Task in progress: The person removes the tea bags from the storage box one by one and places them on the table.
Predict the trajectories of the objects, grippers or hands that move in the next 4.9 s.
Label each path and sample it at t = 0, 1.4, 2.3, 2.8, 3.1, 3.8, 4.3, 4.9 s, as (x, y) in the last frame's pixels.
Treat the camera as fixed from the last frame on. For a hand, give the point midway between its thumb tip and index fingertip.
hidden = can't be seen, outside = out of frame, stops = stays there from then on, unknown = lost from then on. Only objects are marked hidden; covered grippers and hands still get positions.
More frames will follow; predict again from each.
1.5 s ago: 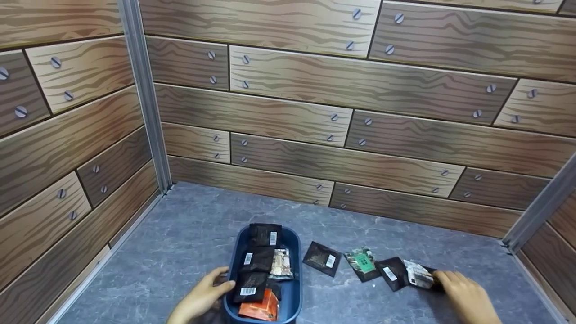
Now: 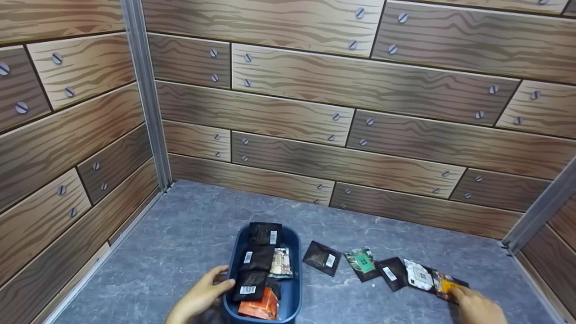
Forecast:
black tea bag with barcode: (249, 286) (249, 286) (249, 286) (246, 286) (244, 284) (258, 284) (279, 275) (323, 264)

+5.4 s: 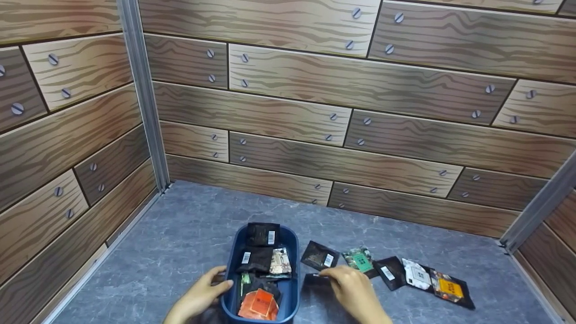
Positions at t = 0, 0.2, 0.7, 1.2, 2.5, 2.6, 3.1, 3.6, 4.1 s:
black tea bag with barcode: (320, 274) (318, 280) (318, 286) stops
orange-red tea bag with black back: (259, 302) (259, 302) (259, 302) (259, 302) (255, 301) (255, 302) (256, 298) (258, 288) (269, 282)
right hand: (333, 276) (332, 283) (335, 296) (327, 284) (264, 298) (264, 299) (263, 290) (268, 278) (278, 281)

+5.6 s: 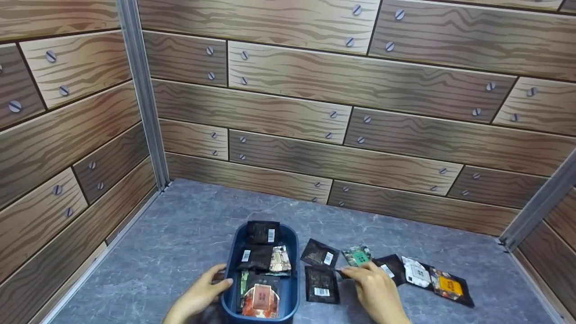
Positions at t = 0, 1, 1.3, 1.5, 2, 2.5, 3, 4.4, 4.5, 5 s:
orange-red tea bag with black back: (349, 273) (349, 287) (347, 285) (353, 289) stops
dark red tea bag with black back: (261, 297) (261, 297) (261, 297) (261, 297) (261, 297) (261, 297) (258, 298) (256, 293) (257, 290) (267, 280)
right hand: (356, 274) (354, 296) (347, 292) (341, 286) (311, 275) (278, 282) (271, 289) (265, 281) (266, 280) (279, 282)

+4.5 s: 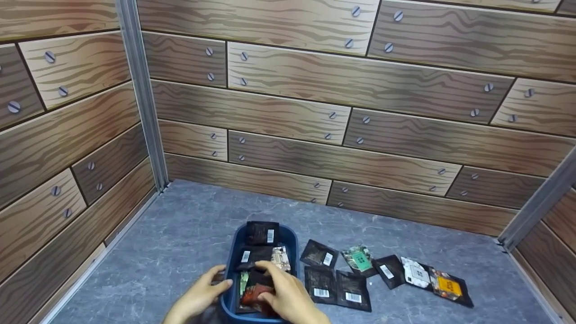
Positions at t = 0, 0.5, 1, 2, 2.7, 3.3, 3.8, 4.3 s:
dark red tea bag with black back: (256, 291) (267, 281) (305, 272) (373, 275) (374, 285) (372, 283) (384, 291) (384, 291)
right hand: (265, 281) (279, 283) (313, 275) (377, 284) (376, 302) (374, 298) (340, 272) (304, 254)

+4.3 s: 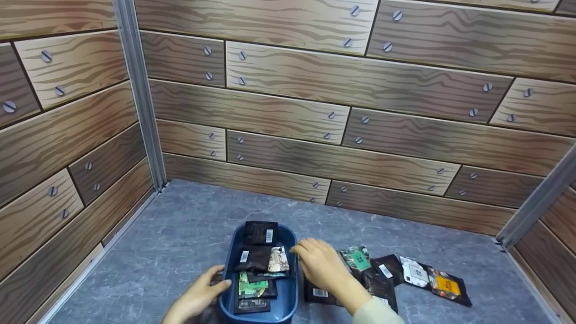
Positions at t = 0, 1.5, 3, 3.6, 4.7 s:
black tea bag with barcode: (253, 258) (251, 260) (310, 262) (365, 275) (409, 299)
right hand: (303, 254) (266, 264) (327, 261) (380, 277) (424, 301)

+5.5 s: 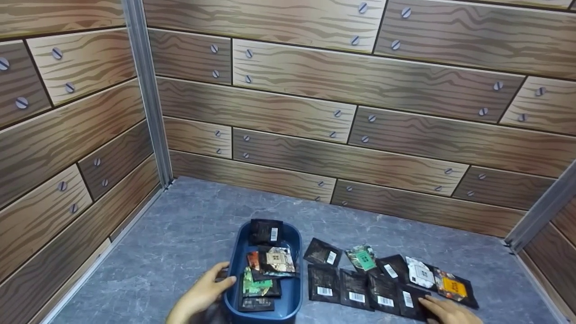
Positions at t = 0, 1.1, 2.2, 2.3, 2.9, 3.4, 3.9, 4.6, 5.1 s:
beige patterned tea bag: (277, 260) (277, 260) (275, 260) (274, 259) (267, 259) (268, 258) (271, 252) (273, 249) (307, 256)
right hand: (424, 312) (368, 293) (290, 260) (286, 261) (276, 265) (279, 266) (283, 259) (288, 254) (320, 260)

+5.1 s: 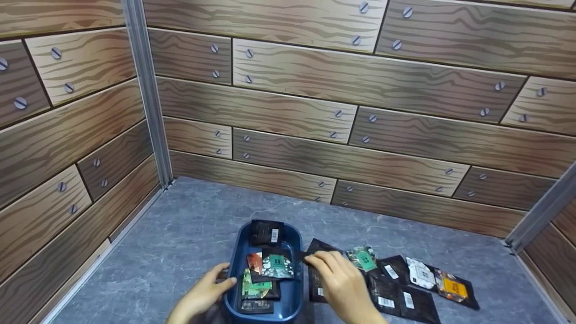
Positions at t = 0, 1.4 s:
beige patterned tea bag: (308, 257) (435, 304)
right hand: (321, 261) (423, 317)

